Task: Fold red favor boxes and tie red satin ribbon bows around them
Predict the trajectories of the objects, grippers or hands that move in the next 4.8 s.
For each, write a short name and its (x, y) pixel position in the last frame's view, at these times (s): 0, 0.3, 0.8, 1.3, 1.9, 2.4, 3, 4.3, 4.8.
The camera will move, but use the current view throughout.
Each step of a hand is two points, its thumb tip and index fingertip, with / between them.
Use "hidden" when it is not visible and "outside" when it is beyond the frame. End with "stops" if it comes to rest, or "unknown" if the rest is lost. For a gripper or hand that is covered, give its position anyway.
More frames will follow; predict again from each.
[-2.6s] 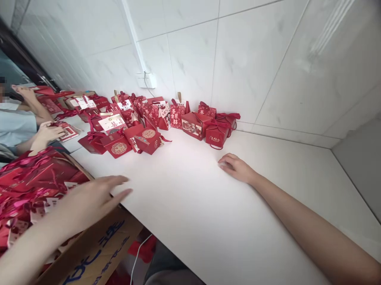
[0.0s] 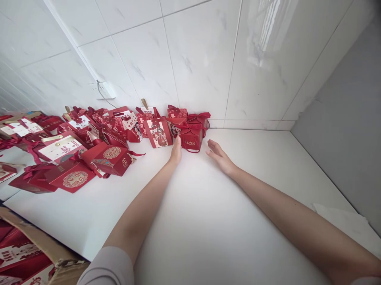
red favor box with cord handles: (191, 138) (191, 147) (204, 177) (204, 177) (201, 192) (196, 189) (213, 158) (180, 126) (183, 136)
red satin ribbon: (190, 128) (188, 139) (202, 169) (202, 169) (200, 185) (196, 179) (212, 138) hidden (195, 83)
left hand: (177, 137)/(180, 131) (168, 135)/(178, 135) (169, 135)/(183, 139) (182, 143)/(189, 146) (176, 168)/(175, 186) (176, 188)/(172, 205) (133, 143)/(133, 158) (190, 115)/(189, 119) (212, 121)/(211, 127)
right hand: (207, 150)/(208, 141) (226, 138)/(222, 138) (220, 142)/(211, 140) (211, 150)/(207, 157) (222, 169)/(221, 169) (232, 159)/(228, 164) (305, 127)/(298, 127) (239, 97)/(249, 86) (215, 109)/(223, 102)

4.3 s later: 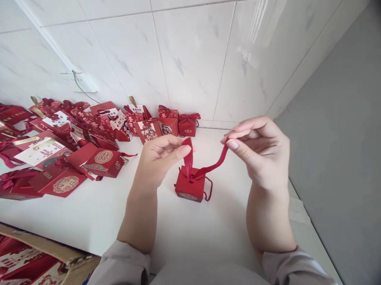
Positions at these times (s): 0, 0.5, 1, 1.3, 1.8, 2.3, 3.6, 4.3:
red favor box with cord handles: (190, 184) (190, 182) (189, 181) (190, 182) (188, 183) (187, 186) (181, 183) (186, 180)
red satin ribbon: (193, 170) (200, 155) (202, 152) (204, 152) (203, 148) (203, 151) (178, 152) (178, 147)
left hand: (189, 147)/(187, 147) (205, 149)/(204, 153) (205, 146)/(208, 146) (211, 151)/(212, 150) (216, 152)/(195, 170) (213, 154)/(197, 171) (187, 141)/(184, 155) (182, 136)/(185, 146)
right hand: (227, 142)/(234, 135) (209, 143)/(215, 139) (206, 140)/(211, 132) (210, 138)/(215, 133) (211, 137)/(217, 134) (216, 135)/(222, 133) (184, 193)/(176, 180) (189, 171)/(184, 172)

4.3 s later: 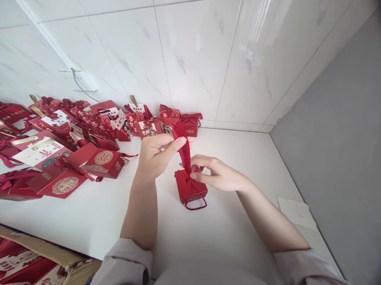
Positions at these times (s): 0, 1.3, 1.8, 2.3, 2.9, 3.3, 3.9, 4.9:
red favor box with cord handles: (191, 186) (192, 183) (191, 183) (190, 189) (192, 191) (194, 190) (199, 191) (195, 190)
red satin ribbon: (185, 153) (192, 181) (191, 183) (188, 186) (189, 188) (192, 188) (197, 184) (190, 183)
left hand: (187, 138)/(189, 149) (189, 203)/(187, 218) (194, 200)/(193, 208) (179, 195)/(175, 205) (170, 196)/(163, 204) (171, 203)/(168, 207) (192, 185)/(192, 186) (197, 187)/(198, 181)
right hand: (192, 174)/(187, 174) (226, 138)/(225, 135) (195, 171)/(182, 169) (199, 172)/(197, 176) (207, 179)/(211, 183) (209, 179)/(213, 183) (213, 179)/(209, 182) (197, 183)/(191, 186)

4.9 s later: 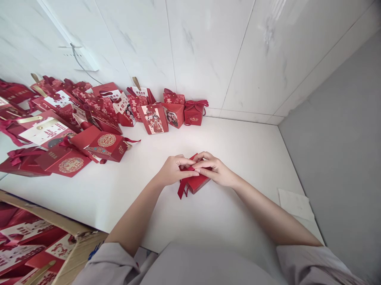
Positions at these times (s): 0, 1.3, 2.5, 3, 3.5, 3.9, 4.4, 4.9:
red satin ribbon: (191, 169) (187, 170) (191, 168) (197, 179) (177, 168) (184, 168) stops
left hand: (197, 173)/(199, 167) (193, 171)/(195, 175) (196, 172)/(200, 169) (194, 173)/(198, 172) unknown
right hand: (198, 169)/(191, 172) (200, 172)/(186, 172) (198, 170)/(199, 167) (208, 195)/(214, 201) (186, 165)/(180, 169) (198, 163)/(197, 167) (196, 167)/(192, 163) (201, 170)/(196, 164)

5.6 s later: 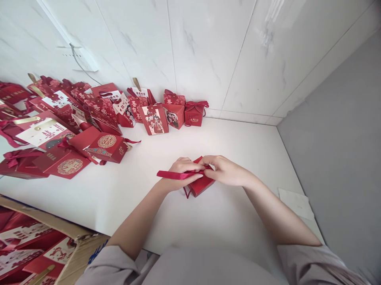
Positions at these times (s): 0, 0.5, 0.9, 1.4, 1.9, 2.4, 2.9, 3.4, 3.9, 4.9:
red satin ribbon: (189, 173) (193, 170) (193, 171) (195, 170) (194, 171) (198, 167) (204, 167) (197, 167) (197, 171) (189, 177)
left hand: (201, 175)/(205, 173) (200, 177)/(204, 171) (198, 175)/(201, 166) (198, 175)/(202, 166) (198, 174)/(201, 167) (197, 175)/(201, 164) (198, 174)/(201, 163) (200, 174)/(202, 163) (199, 178)/(200, 161) (181, 180)/(179, 185)
right hand: (208, 171)/(202, 175) (212, 171)/(210, 173) (216, 168)/(207, 159) (208, 168)/(199, 165) (202, 163)/(191, 167) (210, 162)/(205, 163) (224, 172)/(223, 177) (202, 167)/(198, 165) (200, 171)/(203, 173) (197, 178)/(193, 175)

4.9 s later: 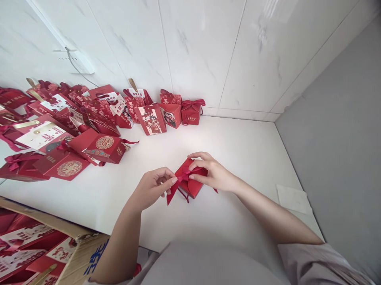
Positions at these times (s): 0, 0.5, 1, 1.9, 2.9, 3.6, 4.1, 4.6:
red favor box with cord handles: (190, 178) (192, 179) (194, 182) stops
red satin ribbon: (185, 176) (188, 177) (194, 179) (194, 183) (193, 184) (193, 184) (198, 181) (193, 182)
left hand: (177, 179)/(175, 184) (155, 175)/(162, 181) (186, 189)/(183, 204) (180, 181)/(177, 194) (180, 181)/(178, 193) (179, 179)/(178, 191) (177, 176)/(177, 187) (177, 177)/(177, 188)
right hand: (193, 177)/(189, 173) (197, 164)/(206, 171) (212, 183)/(216, 178) (212, 189)/(216, 191) (214, 186)/(215, 190) (210, 187)/(209, 191) (248, 188)/(240, 185) (206, 184)/(206, 180)

